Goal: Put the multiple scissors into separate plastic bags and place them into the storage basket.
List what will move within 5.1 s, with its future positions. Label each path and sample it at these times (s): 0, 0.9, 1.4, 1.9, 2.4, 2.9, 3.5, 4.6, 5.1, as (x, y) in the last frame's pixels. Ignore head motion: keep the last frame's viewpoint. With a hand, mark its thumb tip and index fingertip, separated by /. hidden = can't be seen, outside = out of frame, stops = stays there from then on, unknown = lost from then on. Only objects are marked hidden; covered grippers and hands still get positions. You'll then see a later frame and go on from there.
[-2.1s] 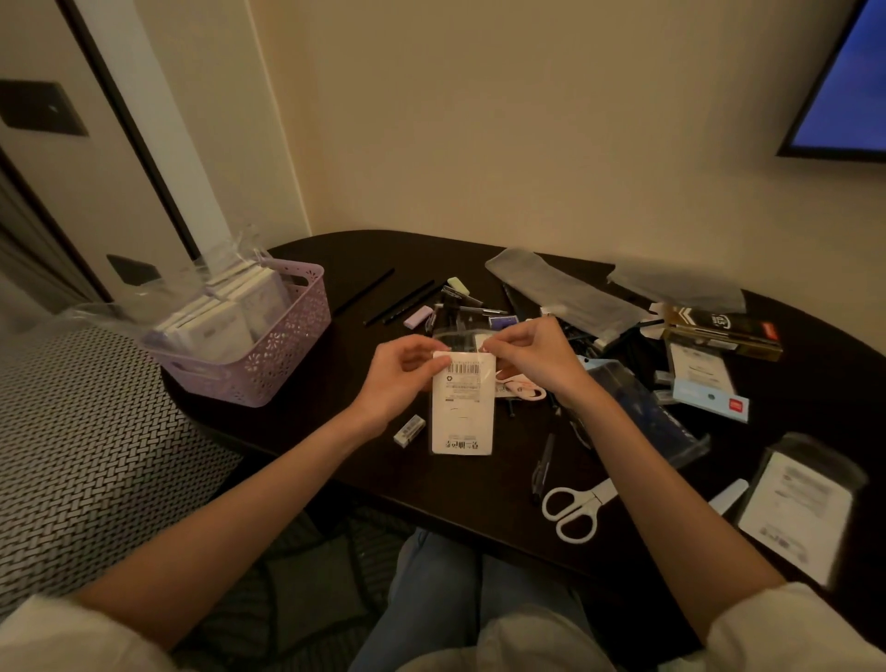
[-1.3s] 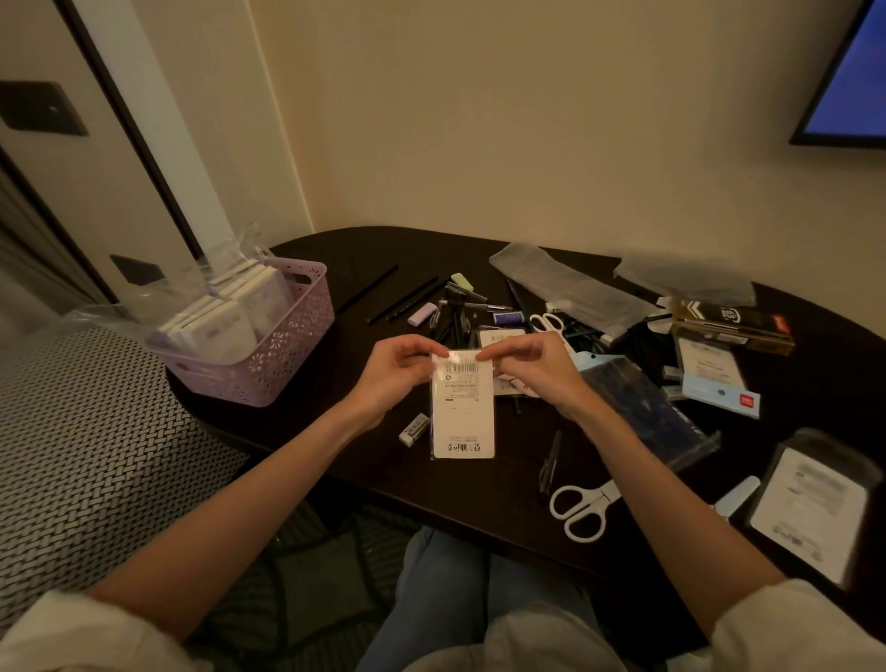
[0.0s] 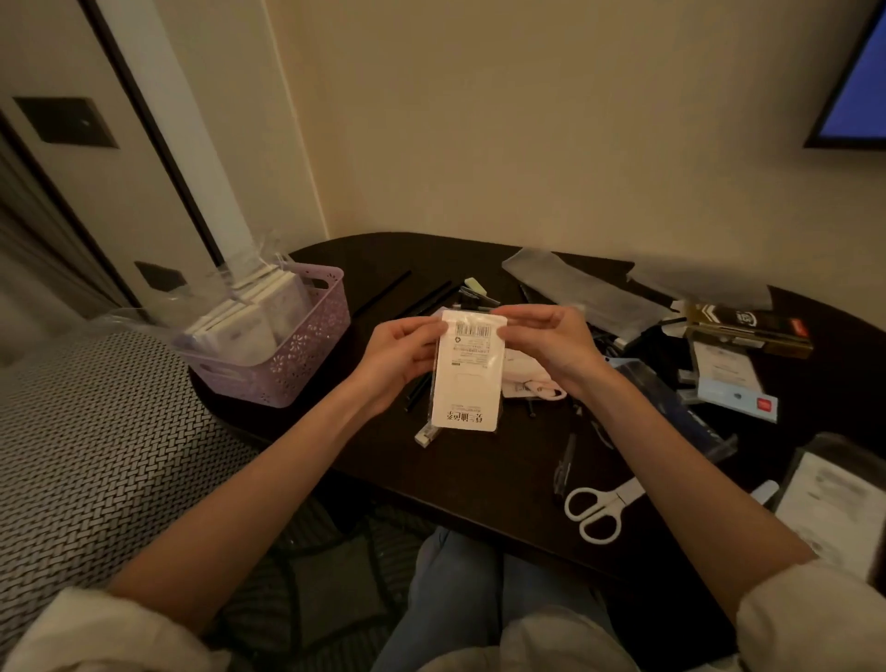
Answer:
plastic scissors packet with white barcode card: (468, 370) (277, 296) (264, 339) (273, 353) hidden hidden hidden hidden hidden
plastic bag with white barcode card: (519, 371) (519, 371) (519, 371) (519, 371) (519, 371) (519, 371) (519, 371) (518, 352) (496, 330)
small pink scissors: (534, 384) (534, 384) (534, 384) (534, 384) (534, 384) (534, 384) (533, 373) (601, 270) (565, 234)
left hand: (445, 332)/(452, 325) (286, 247)/(288, 263) (289, 288)/(288, 300) (279, 336)/(291, 341) (322, 287)/(327, 282) (482, 344)/(487, 326) (468, 340)/(480, 331) (492, 302)/(497, 304) (475, 270)/(482, 270)
right hand: (497, 335)/(492, 315) (349, 311)/(354, 287) (347, 337)/(319, 290) (365, 332)/(318, 290) (422, 328)/(409, 289) (579, 357)/(573, 340) (535, 381)/(545, 376) (598, 293)/(585, 306) (575, 242)/(570, 231)

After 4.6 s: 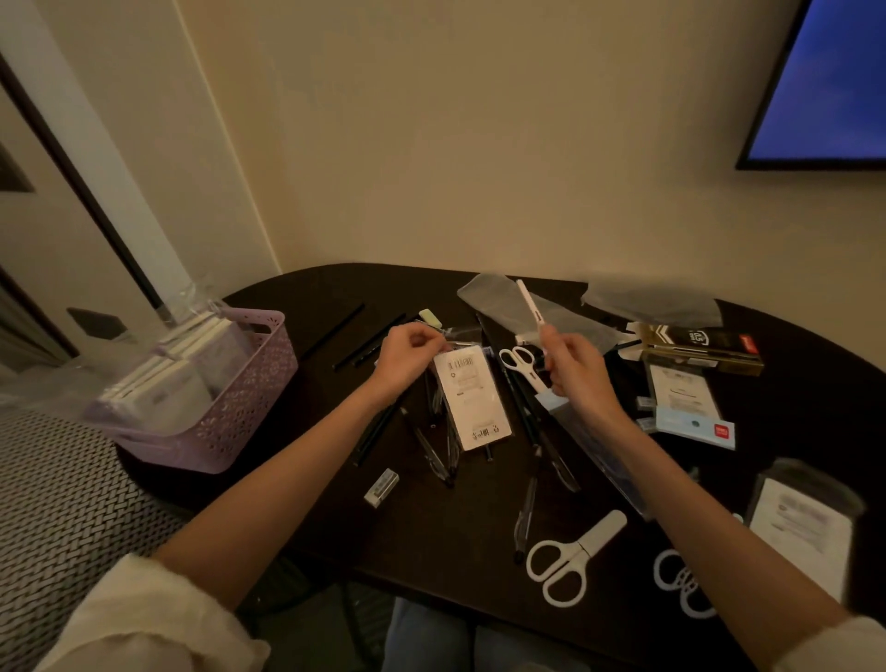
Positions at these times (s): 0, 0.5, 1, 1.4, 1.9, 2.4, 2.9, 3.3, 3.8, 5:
plastic bag with white barcode card: (471, 394) (438, 380) (425, 402) (419, 408) (418, 411) (414, 405) (403, 402) (406, 395) (403, 403) (387, 440)
small pink scissors: (537, 317) (486, 294) (461, 311) (451, 323) (429, 345) (410, 360) hidden hidden hidden hidden
left hand: (441, 340)/(447, 342) (414, 314)/(422, 313) (416, 328)/(426, 329) (417, 348)/(427, 348) (407, 351)/(418, 348) (399, 349)/(410, 343) (376, 346)/(390, 344) (377, 344)/(390, 341) (372, 353)/(380, 335) (375, 384)/(360, 383)
right hand: (546, 329)/(535, 341) (511, 286)/(505, 273) (472, 292)/(474, 281) (459, 300)/(463, 295) (433, 325)/(435, 317) (406, 354)/(410, 340) (397, 366)/(389, 363) (417, 368)/(423, 325) (415, 355)/(416, 333) (383, 383)/(386, 372)

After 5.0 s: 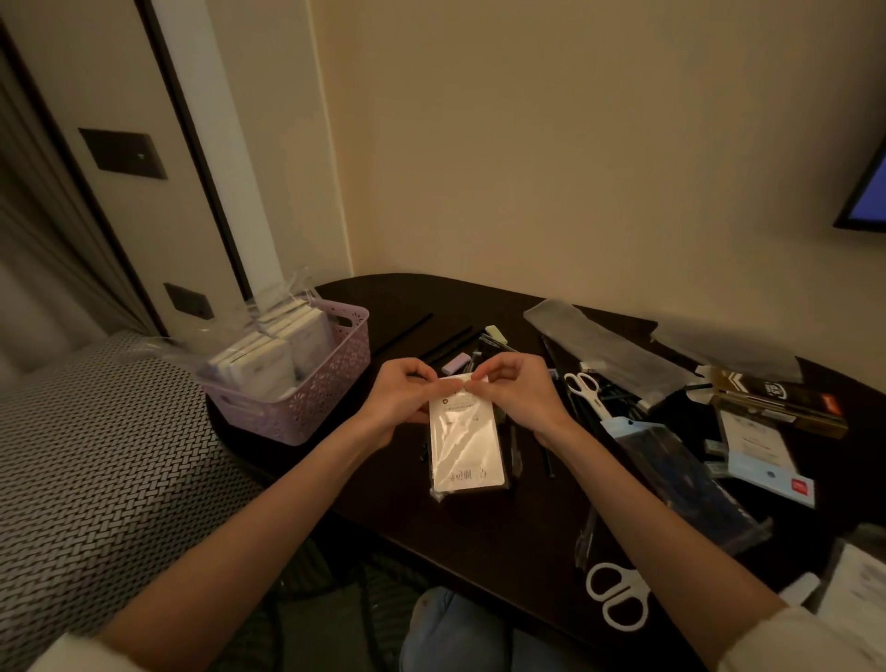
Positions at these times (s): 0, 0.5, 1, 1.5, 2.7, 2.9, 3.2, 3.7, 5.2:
plastic bag with white barcode card: (465, 436) (428, 428) (387, 388) (277, 343) hidden hidden hidden hidden hidden
long clear plastic bag with blue header: (682, 482) (682, 482) (682, 482) (682, 482) (682, 482) (682, 482) (682, 482) (655, 462) (493, 417)
left hand: (459, 384)/(443, 381) (401, 390)/(385, 374) (353, 349)/(360, 352) (294, 285)/(294, 284) (340, 339)/(347, 329) (406, 359)/(411, 341) (492, 381)/(495, 364) (558, 430)/(565, 412) (483, 380)/(461, 378)
right hand: (466, 384)/(469, 375) (441, 382)/(434, 368) (402, 342)/(419, 325) (362, 357)/(346, 322) (420, 395)/(409, 348) (510, 405)/(505, 364) (651, 431)/(652, 409) (644, 503)/(667, 456) (597, 563)/(597, 549)

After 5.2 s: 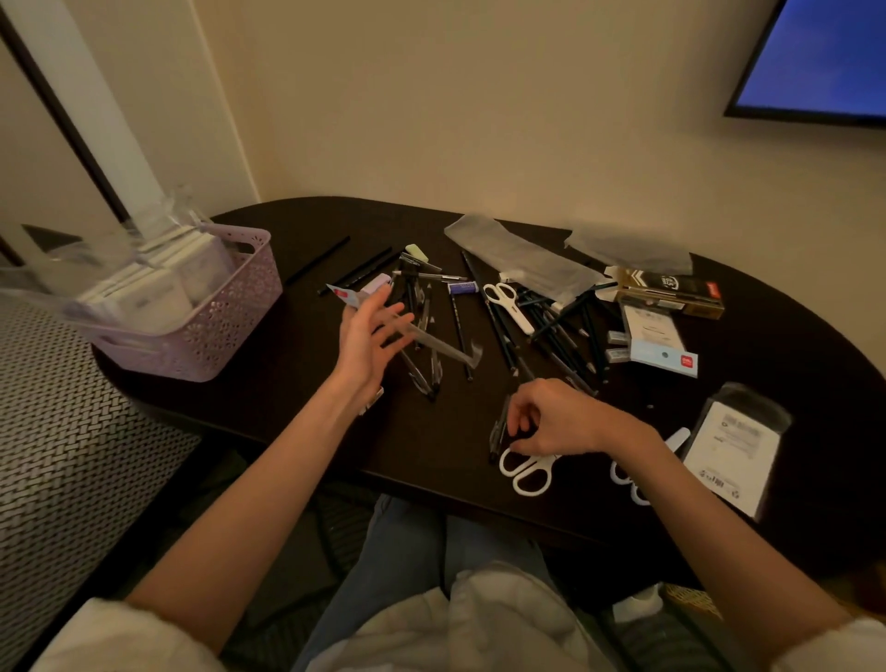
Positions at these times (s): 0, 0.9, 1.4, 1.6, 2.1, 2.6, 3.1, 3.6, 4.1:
long clear plastic bag with blue header: (408, 328) (385, 320) (374, 305) (368, 322) (383, 336) (344, 348) (322, 361) (338, 366) (336, 369)
large white scissors with blade cover: (537, 461) (499, 373) (482, 362) (481, 363) (480, 365) (466, 371) (449, 340) (495, 299) (447, 315)
left hand: (393, 290)/(375, 294) (368, 274)/(372, 244) (331, 279)/(340, 256) (333, 303)/(340, 284) (392, 330)/(385, 312) (415, 360)/(395, 359) (399, 354)/(391, 363) (411, 349)/(409, 357) (414, 345)/(411, 354)
right hand: (509, 446)/(509, 435) (465, 299)/(454, 348) (430, 343)/(426, 335) (423, 348)/(424, 339) (428, 343)/(426, 335) (418, 352)/(411, 347) (413, 351)/(414, 347) (503, 246)/(478, 263) (440, 297)/(441, 293)

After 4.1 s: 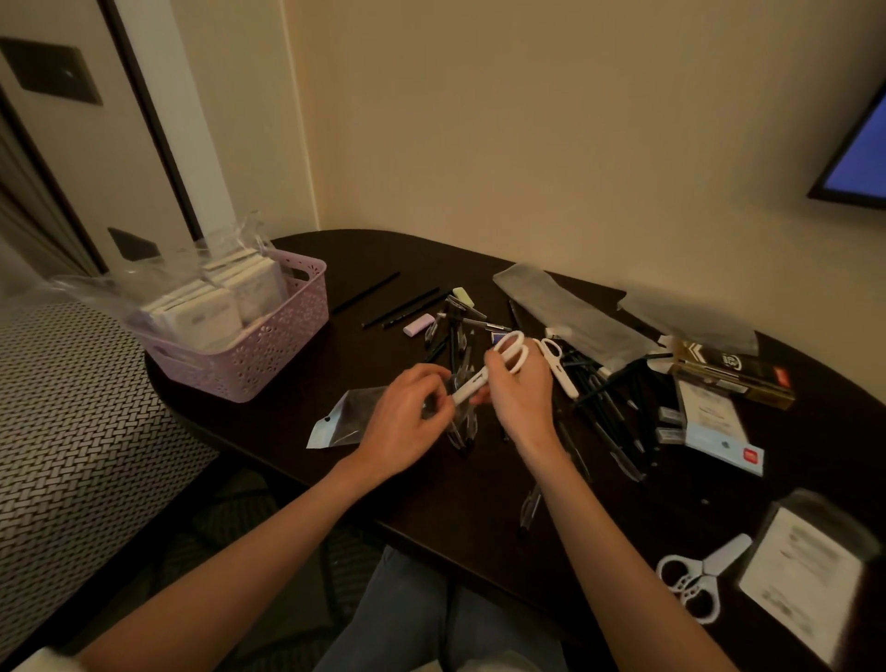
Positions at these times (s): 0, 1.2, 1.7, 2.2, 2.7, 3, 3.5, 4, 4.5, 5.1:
long clear plastic bag with blue header: (374, 416) (406, 365) (359, 363) (375, 373) (393, 401) (398, 405) (403, 399) (389, 400) (358, 376) (241, 229)
large white scissors with blade cover: (490, 369) hidden (364, 351) (375, 364) (389, 390) (394, 396) (399, 391) (388, 391) (356, 366) (242, 218)
left hand: (453, 398)/(450, 407) (406, 338)/(417, 346) (356, 297)/(368, 307) (358, 308)/(344, 297) (367, 328)/(367, 299) (372, 331)/(381, 318) (380, 327)/(387, 318) (374, 329)/(369, 326) (318, 310)/(322, 312) (236, 216)/(226, 209)
right hand: (488, 353)/(488, 348) (459, 336)/(442, 324) (340, 385)/(353, 336) (376, 364)/(375, 344) (398, 351)/(402, 320) (401, 357)/(409, 326) (404, 342)/(403, 335) (402, 327)/(401, 339) (370, 305)/(363, 309) (306, 189)/(306, 197)

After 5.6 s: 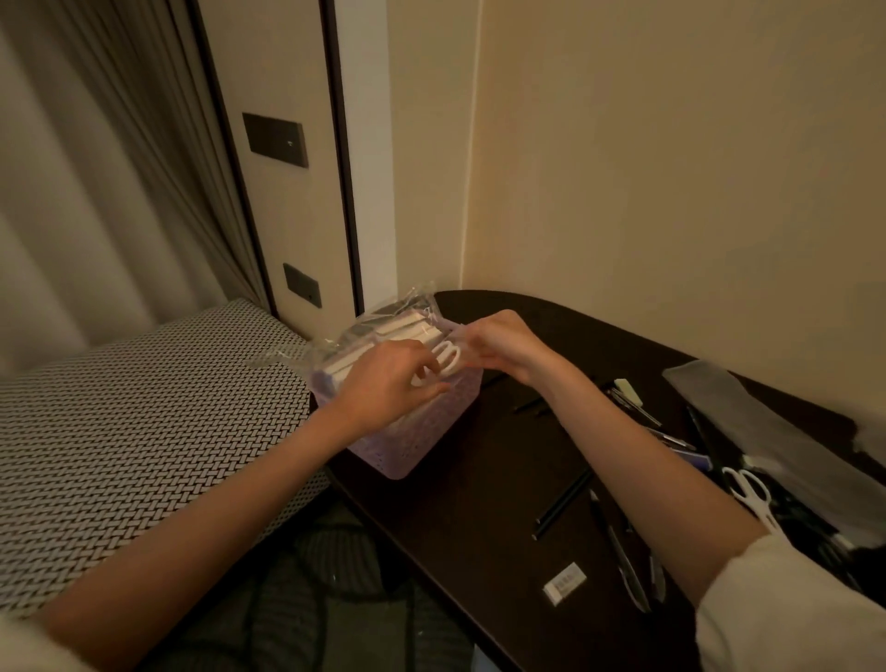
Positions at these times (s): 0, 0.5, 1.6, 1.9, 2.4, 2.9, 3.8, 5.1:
long clear plastic bag with blue header: (432, 367) (417, 390) (417, 398) stops
large white scissors with blade cover: (436, 364) (419, 384) hidden hidden hidden hidden hidden hidden
small white scissors: (756, 503) (756, 503) (756, 503) (756, 503) (746, 503) (870, 518) outside (773, 489)
plastic bag with white card and blue header: outside outside outside outside outside outside outside (612, 505)
left hand: (451, 379)/(440, 375) (408, 396)/(413, 399) (567, 417)/(577, 392) (648, 464)/(659, 440) (624, 467)/(633, 443) (674, 492)/(683, 470) (816, 593)/(837, 583) (615, 423)/(662, 451)
right hand: (454, 341)/(454, 344) (443, 351)/(427, 344) (694, 434)/(699, 423) (789, 521)/(797, 531) (757, 538)/(782, 545) (847, 535)/(858, 542) outside (774, 508)/(753, 531)

